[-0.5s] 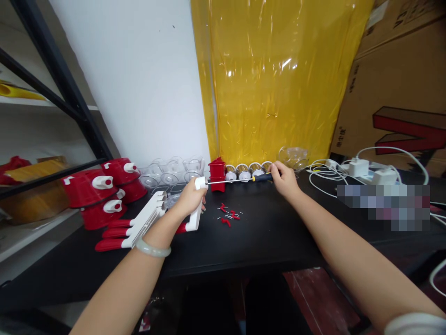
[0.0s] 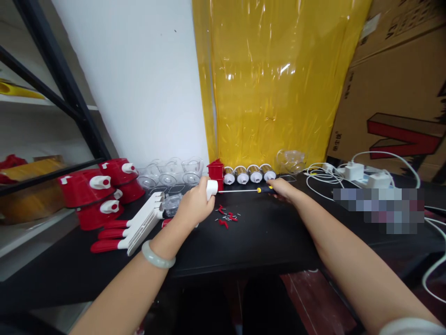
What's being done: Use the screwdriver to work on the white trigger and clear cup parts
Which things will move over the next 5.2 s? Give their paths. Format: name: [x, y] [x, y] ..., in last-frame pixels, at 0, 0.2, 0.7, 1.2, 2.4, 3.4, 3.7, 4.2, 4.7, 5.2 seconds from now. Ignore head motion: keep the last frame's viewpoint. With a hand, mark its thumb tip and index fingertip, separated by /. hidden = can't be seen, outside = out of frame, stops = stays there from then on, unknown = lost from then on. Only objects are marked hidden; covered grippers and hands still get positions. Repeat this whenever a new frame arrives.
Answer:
white crank handle with red grip: [210, 193] [203, 204] [201, 208] [212, 193] [204, 190] [209, 191] [198, 207] [196, 212] [196, 210] [196, 208]

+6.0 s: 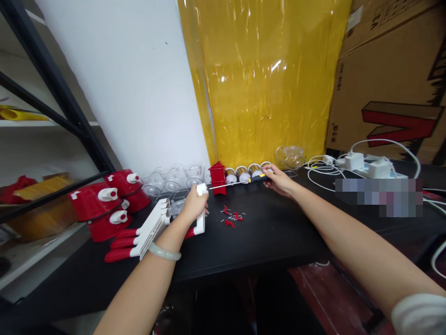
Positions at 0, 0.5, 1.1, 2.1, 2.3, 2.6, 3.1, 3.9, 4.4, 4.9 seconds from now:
right hand: [260, 171]/[264, 172] [263, 164]/[265, 173] [265, 171]/[267, 166] [263, 170]/[266, 168] [266, 173]/[268, 165] [264, 166]/[268, 171] [263, 169]/[269, 168] [261, 168]/[267, 173] [267, 174]/[271, 166] [262, 168]/[268, 169]

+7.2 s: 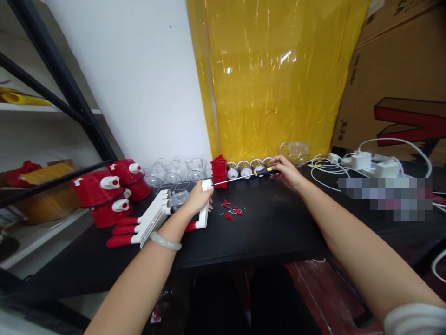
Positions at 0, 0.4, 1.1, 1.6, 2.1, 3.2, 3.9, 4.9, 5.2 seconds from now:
right hand: [269, 166]/[272, 162] [266, 161]/[269, 171] [277, 151]/[272, 165] [270, 167]/[273, 160] [268, 162]/[273, 161] [274, 166]/[275, 161] [274, 161]/[275, 161] [268, 161]/[272, 165] [270, 163]/[274, 161]

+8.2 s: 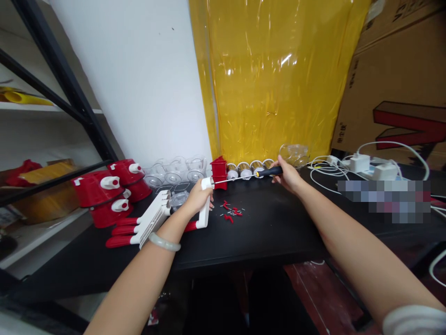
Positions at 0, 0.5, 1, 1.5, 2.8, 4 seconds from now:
right hand: [273, 156]/[273, 167] [272, 156]/[272, 167] [268, 163]/[273, 164] [271, 165]/[274, 162] [271, 161]/[273, 163] [273, 155]/[273, 166]

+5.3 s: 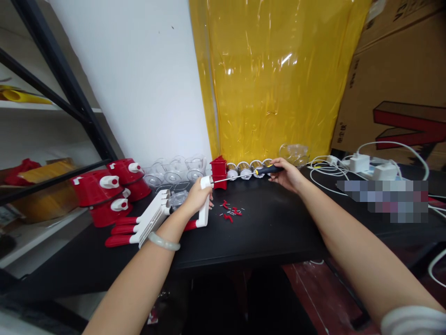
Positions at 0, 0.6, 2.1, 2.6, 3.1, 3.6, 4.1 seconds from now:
left hand: [212, 192]/[210, 181] [211, 192]/[210, 180] [213, 192]/[211, 182] [213, 193]/[212, 182] [214, 194]/[213, 183] [215, 192]/[212, 182] [223, 194]/[213, 180]

